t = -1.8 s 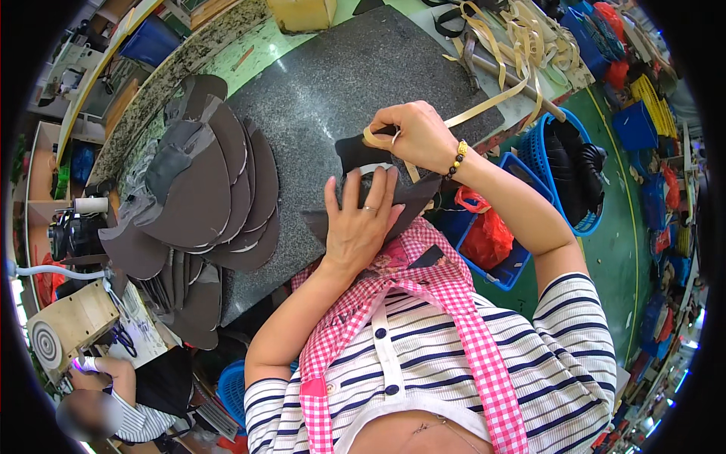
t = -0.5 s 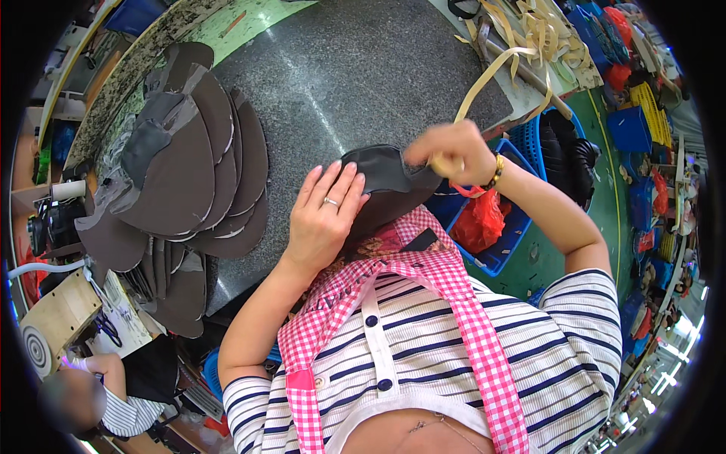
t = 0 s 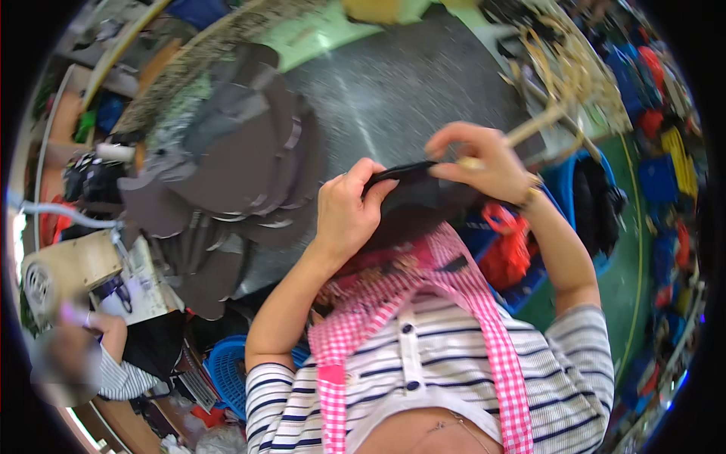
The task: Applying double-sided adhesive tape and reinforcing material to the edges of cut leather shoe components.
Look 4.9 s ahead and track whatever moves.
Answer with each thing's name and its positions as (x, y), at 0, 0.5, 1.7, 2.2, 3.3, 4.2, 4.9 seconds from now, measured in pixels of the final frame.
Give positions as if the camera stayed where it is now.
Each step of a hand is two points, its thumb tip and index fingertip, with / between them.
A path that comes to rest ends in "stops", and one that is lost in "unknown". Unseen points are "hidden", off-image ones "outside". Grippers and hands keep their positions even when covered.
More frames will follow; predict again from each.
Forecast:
dark brown leather shoe upper with black tongue: (406, 204) (249, 147) stops
dark brown leather shoe upper with black tongue: hidden hidden (399, 234) (400, 236) (409, 216) (408, 220) (407, 224)
strip of double-sided tape with tan backing: (520, 134) (558, 167) (499, 152) (508, 159) (563, 160) stops
left hand: (386, 179)/(376, 170) (215, 83)/(211, 80) (384, 197)/(387, 163) (393, 193)/(391, 175) (401, 194)/(382, 165) (398, 201)/(410, 179) (382, 197)/(396, 174)
right hand: (447, 168)/(443, 140) (507, 172)/(503, 169) (406, 188)/(407, 185) (430, 191)/(442, 192) (406, 155)/(408, 149) (421, 171)/(415, 127) (440, 196)/(416, 180)

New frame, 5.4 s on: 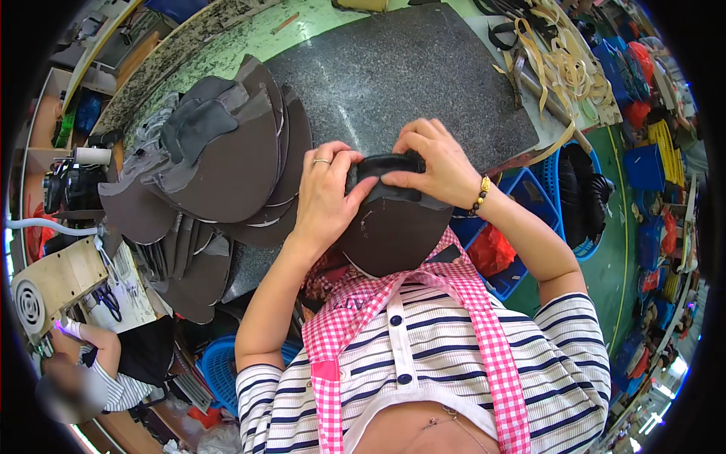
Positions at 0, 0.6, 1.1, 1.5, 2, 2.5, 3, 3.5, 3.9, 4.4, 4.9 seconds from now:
dark brown leather shoe upper with black tongue: (388, 218) (399, 220) (397, 223) (376, 214) (237, 155) hidden hidden hidden hidden hidden hidden
stack of brown leather shoe uppers with black tongues: (240, 161) (240, 161) (240, 161) (240, 161) (237, 173) (294, 184) (329, 185) (315, 172) (317, 176) (312, 166) (305, 163)
thin clear marking pen with blue tip: hidden hidden hidden hidden hidden hidden hidden (379, 124) (371, 153) (355, 131) (343, 110)
left hand: (368, 184)/(356, 147) (383, 201)/(377, 153) (377, 204)/(372, 167) (338, 169)/(327, 161) (232, 227)/(219, 226) (254, 232)/(241, 207) (286, 218)/(274, 217) (305, 236)/(291, 212) (325, 185)/(297, 130) (339, 208)/(320, 181) (327, 196)/(307, 157)
right hand: (398, 175)/(401, 151) (412, 168)/(401, 161) (441, 190)/(431, 174) (382, 168)/(368, 150) (227, 117)/(216, 75) (317, 29)/(313, 25) (300, 59)/(293, 59) (340, 141)/(339, 134) (330, 159)/(326, 149) (327, 139)/(320, 135) (316, 120)/(314, 115)

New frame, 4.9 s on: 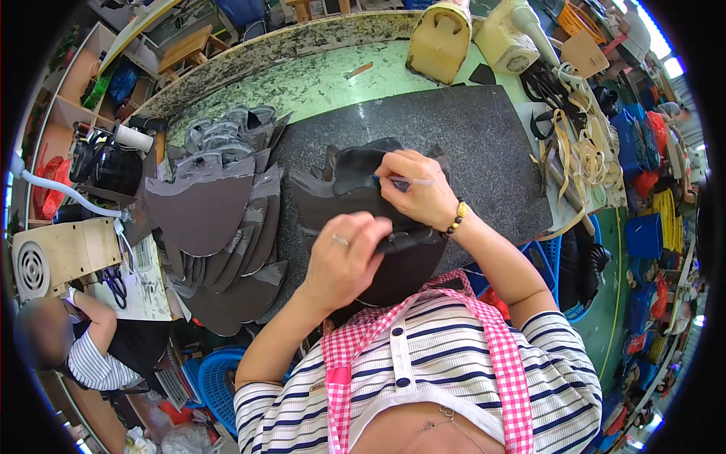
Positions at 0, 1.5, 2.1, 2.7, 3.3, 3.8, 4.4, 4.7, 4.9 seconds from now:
stack of brown leather shoe uppers with black tongues: (372, 221) (374, 230) (371, 229) (371, 235) (380, 231) (379, 228) (373, 234) (375, 238) (368, 235)
thin clear marking pen with blue tip: (408, 180) (446, 157) (405, 173) (443, 164) (441, 158) (441, 151) (409, 165) (436, 131) (417, 139)
left hand: (382, 251)/(380, 219) (379, 233)/(368, 212) (361, 215)/(358, 208) (367, 191)/(366, 183) (374, 198)/(368, 193) (357, 200)/(354, 196) (353, 190)/(354, 178) (361, 223)/(370, 198) (359, 238)/(369, 211)
right hand: (384, 183)/(383, 178) (411, 173)/(399, 173) (378, 179)/(372, 172) (420, 173)/(410, 170) (411, 170)/(403, 166) (410, 160)/(402, 159) (401, 167)/(395, 166) (406, 143)/(398, 143) (388, 149)/(381, 147)

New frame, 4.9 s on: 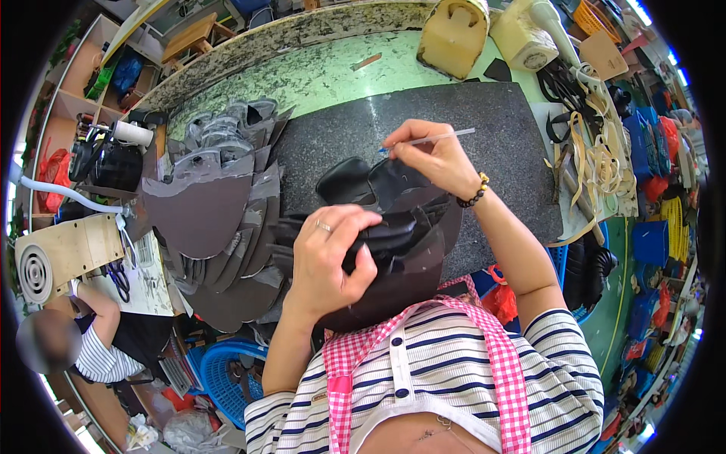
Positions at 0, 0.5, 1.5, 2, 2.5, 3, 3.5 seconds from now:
stack of brown leather shoe uppers with black tongues: (372, 244) (380, 248) (381, 236) (394, 250) (335, 269) (281, 385) (269, 402)
left hand: (362, 248)/(373, 220) (352, 278)/(365, 234) (347, 211)/(348, 188) (335, 315)/(348, 192) (288, 310)/(249, 223) (280, 399)/(266, 393) (207, 318)/(181, 306)
right hand: (397, 149)/(389, 147) (392, 154)/(381, 153) (403, 183)/(390, 168) (417, 220)/(398, 209) (491, 217)/(412, 232) (404, 121)/(378, 113) (397, 72)/(387, 41)

